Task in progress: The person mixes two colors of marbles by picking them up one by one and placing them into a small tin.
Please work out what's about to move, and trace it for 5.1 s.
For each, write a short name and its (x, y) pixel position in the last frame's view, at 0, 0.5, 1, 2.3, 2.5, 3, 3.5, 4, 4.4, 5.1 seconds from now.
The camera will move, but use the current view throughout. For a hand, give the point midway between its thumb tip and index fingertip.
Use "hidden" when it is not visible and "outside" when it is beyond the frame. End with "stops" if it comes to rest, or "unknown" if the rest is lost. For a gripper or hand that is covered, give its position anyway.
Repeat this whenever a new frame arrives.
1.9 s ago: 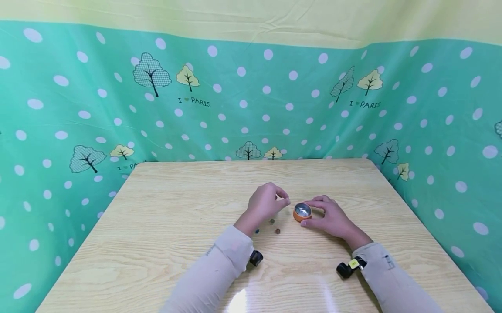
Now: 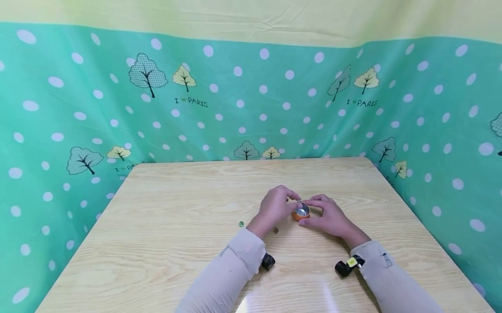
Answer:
green glass marble: (242, 223) (242, 223) (242, 223) (242, 223) (242, 223) (242, 223) (242, 223) (242, 223) (241, 223) (245, 213)
left hand: (299, 205) (299, 206) (298, 205) (266, 207) (262, 208) (252, 210) (243, 220) (240, 227) (239, 227) (243, 217)

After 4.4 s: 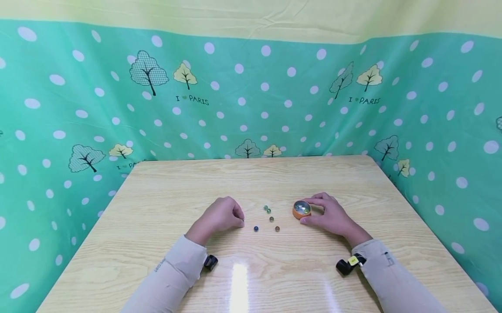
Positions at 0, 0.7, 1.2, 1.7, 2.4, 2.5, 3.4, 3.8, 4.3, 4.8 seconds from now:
green glass marble: (242, 221) (246, 212) (258, 204) (266, 199) (277, 192) (277, 192) (292, 192) (298, 196) (299, 198) (299, 200)
left hand: (240, 225) (244, 215) (257, 207) (265, 202) (277, 195) (277, 195) (291, 195) (297, 198) (298, 199) (299, 202)

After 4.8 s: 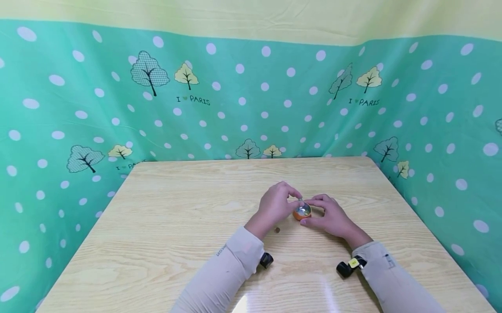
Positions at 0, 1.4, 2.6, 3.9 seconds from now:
left hand: (300, 203) (296, 198) (264, 199) (262, 211)

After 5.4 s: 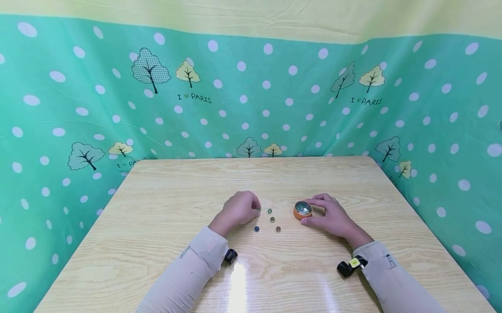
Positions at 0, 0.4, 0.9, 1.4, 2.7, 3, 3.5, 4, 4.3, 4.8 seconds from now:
green glass marble: (260, 211) (261, 209) (263, 205) (270, 201) (297, 189) (299, 192) (299, 195) (301, 196) (301, 199) (302, 200)
left hand: (257, 214) (258, 212) (261, 209) (267, 204) (295, 190) (298, 193) (299, 197) (301, 198) stops

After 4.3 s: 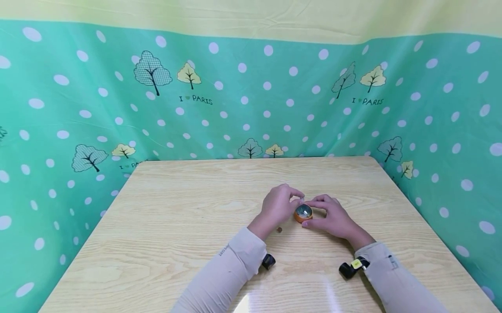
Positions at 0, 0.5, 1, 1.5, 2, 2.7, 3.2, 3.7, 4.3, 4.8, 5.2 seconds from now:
left hand: (302, 200) (302, 202) (301, 200) (291, 198) (281, 202) (268, 210) (262, 214) (258, 227) (256, 233) (257, 232) (258, 227)

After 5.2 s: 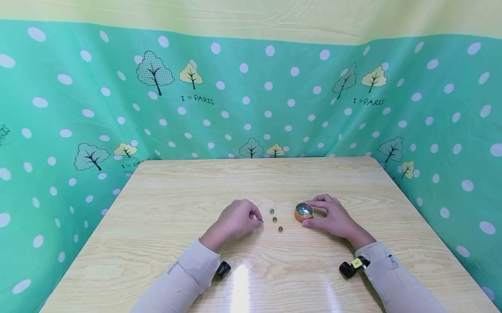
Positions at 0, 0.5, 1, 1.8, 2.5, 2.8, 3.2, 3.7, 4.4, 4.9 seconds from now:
dark blue glass marble: (261, 221) (267, 216) (274, 212) (286, 205) (299, 196) (304, 193) (303, 198) stops
left hand: (259, 226) (265, 220) (272, 216) (285, 208) (298, 199) (303, 197) (302, 200) (303, 203) stops

